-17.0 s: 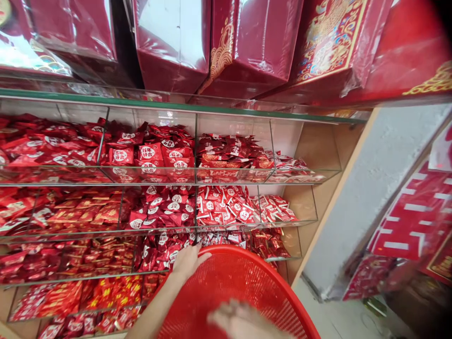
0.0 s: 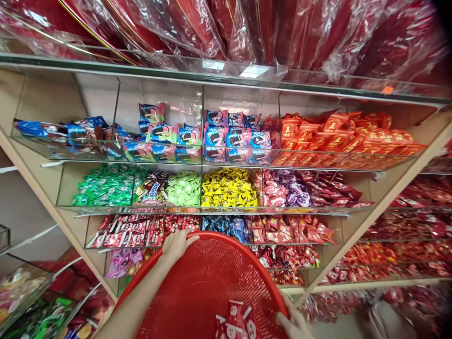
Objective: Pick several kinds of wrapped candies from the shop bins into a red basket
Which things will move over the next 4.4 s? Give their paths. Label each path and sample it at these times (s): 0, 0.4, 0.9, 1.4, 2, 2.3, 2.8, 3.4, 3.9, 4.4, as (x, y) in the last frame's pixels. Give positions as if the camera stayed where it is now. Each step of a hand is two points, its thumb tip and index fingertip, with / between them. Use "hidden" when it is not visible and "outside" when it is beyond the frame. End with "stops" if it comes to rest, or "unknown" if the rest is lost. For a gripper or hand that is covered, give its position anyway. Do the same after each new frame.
red plastic basket: (205, 299) (211, 300) (228, 290) (226, 275) (225, 282) (224, 276) (225, 262) (224, 265) (223, 272) (224, 280)
handful of red-and-white wrapped candies: (237, 325) (242, 320) (258, 302) (243, 287) (244, 292) (243, 286) (236, 271) (239, 274) (241, 281) (243, 287)
left hand: (199, 236)/(191, 234) (190, 239)/(180, 240) (196, 248)/(182, 251) (217, 234)/(209, 232) (216, 238)/(208, 237) (217, 236)/(208, 235) (210, 230)/(202, 231) (213, 231)/(207, 230) stops
right hand: (277, 312)/(272, 284) (266, 271)/(258, 263) (261, 248)/(251, 243) unknown

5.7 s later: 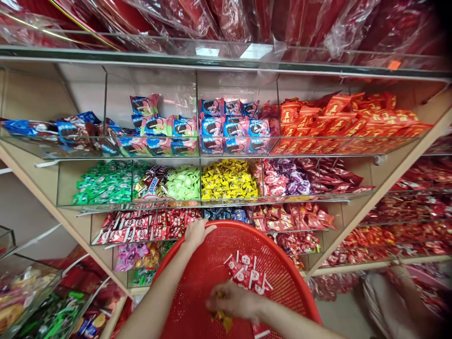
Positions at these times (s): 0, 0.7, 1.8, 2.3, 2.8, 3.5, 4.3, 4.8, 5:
red plastic basket: (230, 287) (227, 298) (229, 291) (229, 281) (228, 278) (236, 282) (227, 279) (221, 268) (221, 266)
handful of red-and-white wrapped candies: (247, 278) (246, 280) (246, 279) (246, 276) (245, 273) (255, 286) (249, 294) (245, 284) (245, 282)
handful of yellow wrapped candies: (223, 315) outside hidden hidden hidden hidden hidden hidden hidden
right hand: (207, 302)/(209, 308) outside unknown

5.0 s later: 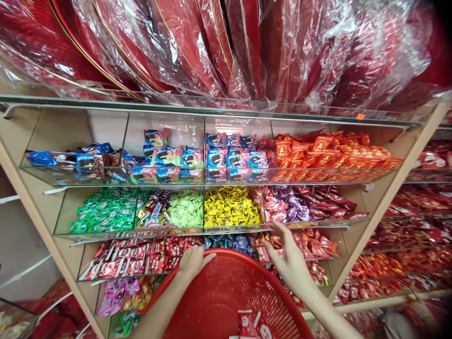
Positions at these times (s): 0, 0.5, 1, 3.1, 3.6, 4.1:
right hand: (268, 242)/(272, 222) (230, 208)/(232, 203) (223, 212)/(222, 203) unknown

